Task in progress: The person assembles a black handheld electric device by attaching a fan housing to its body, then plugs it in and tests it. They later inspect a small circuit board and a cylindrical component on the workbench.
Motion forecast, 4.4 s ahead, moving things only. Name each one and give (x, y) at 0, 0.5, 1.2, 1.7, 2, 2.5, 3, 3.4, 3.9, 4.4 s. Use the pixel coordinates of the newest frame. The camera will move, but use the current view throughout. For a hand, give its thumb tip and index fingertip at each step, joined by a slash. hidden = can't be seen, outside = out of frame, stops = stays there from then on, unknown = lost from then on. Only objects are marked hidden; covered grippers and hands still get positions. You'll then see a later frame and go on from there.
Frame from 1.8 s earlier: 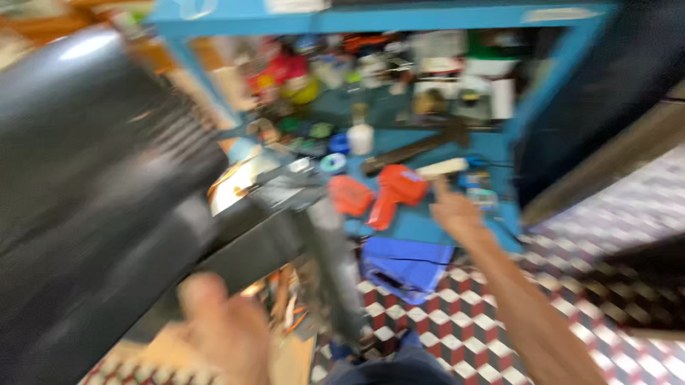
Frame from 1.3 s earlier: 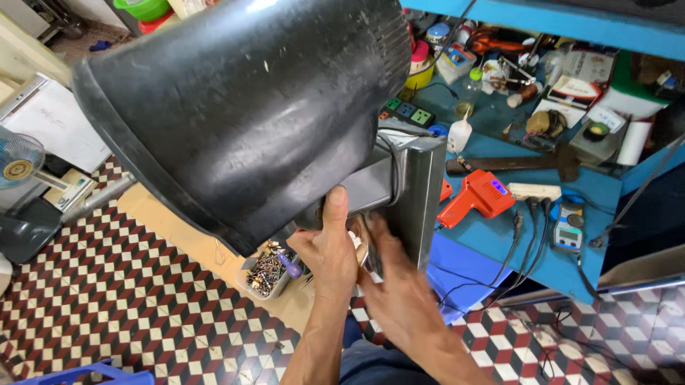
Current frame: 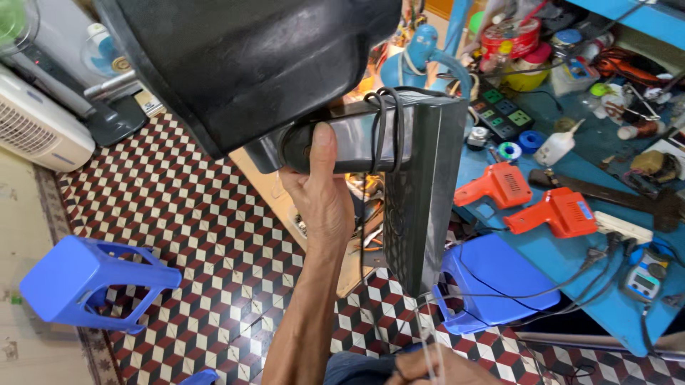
black fan motor unit with base and cord: (310, 112) (192, 119) (208, 146) (269, 136) (328, 181) (427, 223) (385, 174) (321, 152) (268, 133) (241, 192)
left hand: (325, 131)/(315, 122) (227, 147)/(186, 120) (203, 194)/(179, 174) (214, 181)/(225, 126) (295, 259)/(324, 197) (244, 245)/(246, 258) (333, 365)/(353, 383) (334, 275)/(349, 289) (301, 210)/(303, 214) (231, 160)/(237, 163)
right hand: (406, 376)/outside (390, 295)/(409, 264) (242, 224)/(277, 131) (254, 224)/(259, 159) (288, 246)/(289, 186) (381, 263)/(402, 217) (333, 181)/(384, 146) (276, 162)/(310, 134) (253, 143)/(265, 132) (234, 192)/(241, 192)

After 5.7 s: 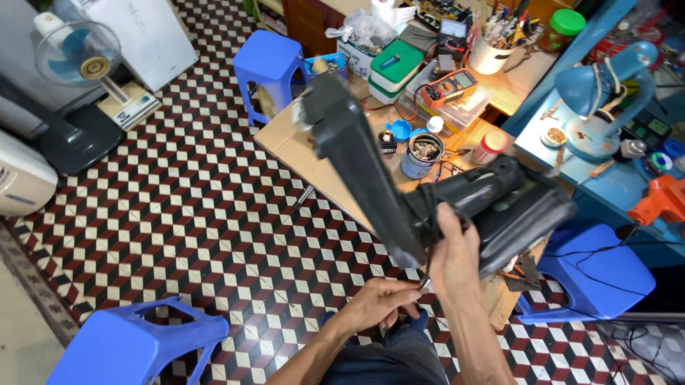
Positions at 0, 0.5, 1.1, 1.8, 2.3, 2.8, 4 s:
black fan motor unit with base and cord: (455, 203) (431, 251) (437, 214) (423, 213) (433, 251) (439, 211) (417, 238)
left hand: (411, 295)/(420, 292) (351, 219)/(345, 218) (344, 289)/(333, 291) (405, 256)/(403, 252) (349, 210)/(346, 210) (366, 316)/(361, 322) (341, 248)/(344, 243)
right hand: (447, 210)/(439, 200) (429, 260)/(424, 245) (403, 217)/(410, 207) (413, 226)/(414, 207) (406, 280)/(416, 255) (401, 221)/(414, 204) (383, 257)/(397, 235)

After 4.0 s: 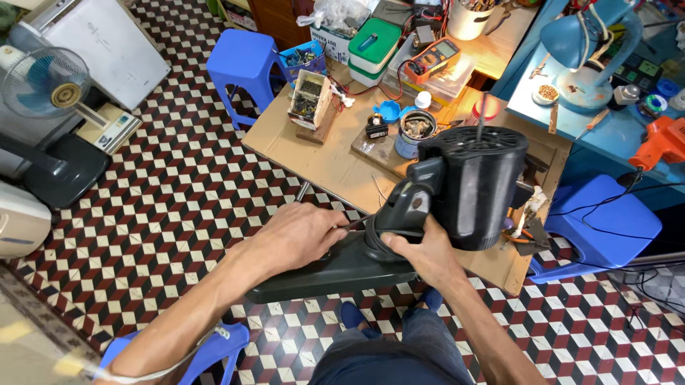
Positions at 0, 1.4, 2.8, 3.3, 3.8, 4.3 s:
black fan motor unit with base and cord: (417, 214) (428, 136) (440, 150) stops
left hand: (342, 236)/(344, 231) (424, 205)/(408, 197) (430, 216)/(438, 221) (420, 202)/(425, 209) (423, 206)/(425, 210) (421, 218)/(422, 227)
right hand: (386, 238)/(397, 215) (419, 183)/(421, 172) (433, 216)/(442, 207) (436, 226)/(440, 228) (445, 219)/(443, 221) (450, 208)/(452, 207)

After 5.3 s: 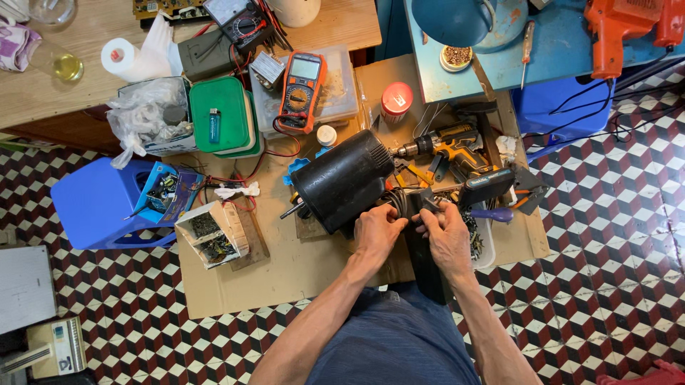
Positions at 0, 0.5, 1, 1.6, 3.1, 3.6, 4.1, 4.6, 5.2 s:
left hand: (405, 221)/(395, 215) (398, 220)/(395, 217) (399, 223)/(394, 208) (383, 223)/(385, 215) (385, 222)/(375, 222) (405, 202)/(405, 195) (396, 251)/(389, 253) (398, 233)/(393, 219) (399, 222)/(394, 213)
right hand: (426, 211)/(426, 207) (412, 223)/(408, 225) (407, 221)/(413, 219) (396, 233)/(409, 216) (404, 226)/(411, 218) (403, 232)/(413, 210) (411, 208)/(414, 210) (400, 201)/(409, 190) (396, 188)/(409, 171)

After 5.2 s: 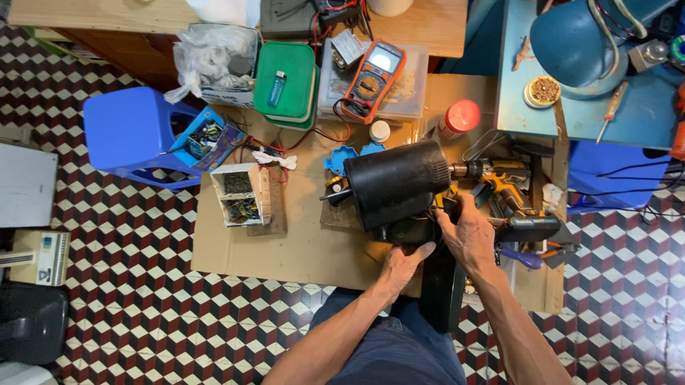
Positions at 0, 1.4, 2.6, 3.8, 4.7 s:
black fan motor unit with base and cord: (412, 216) (415, 242) (445, 296) outside outside
left hand: (433, 246)/(425, 235) (386, 229)/(370, 223) (433, 345)/(432, 330) outside outside
right hand: (439, 213)/(456, 200) (462, 343)/(497, 339) (402, 353)/(423, 350) outside outside

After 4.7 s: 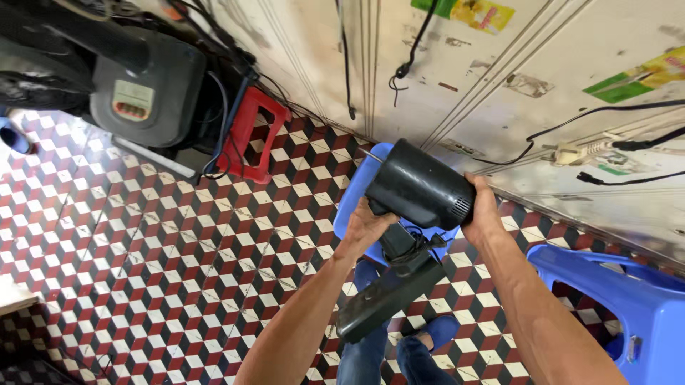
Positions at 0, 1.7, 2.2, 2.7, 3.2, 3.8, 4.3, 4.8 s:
black fan motor unit with base and cord: (409, 225) (472, 202) (472, 202) (472, 202) hidden hidden hidden hidden
right hand: (468, 167)/(456, 172) outside unknown

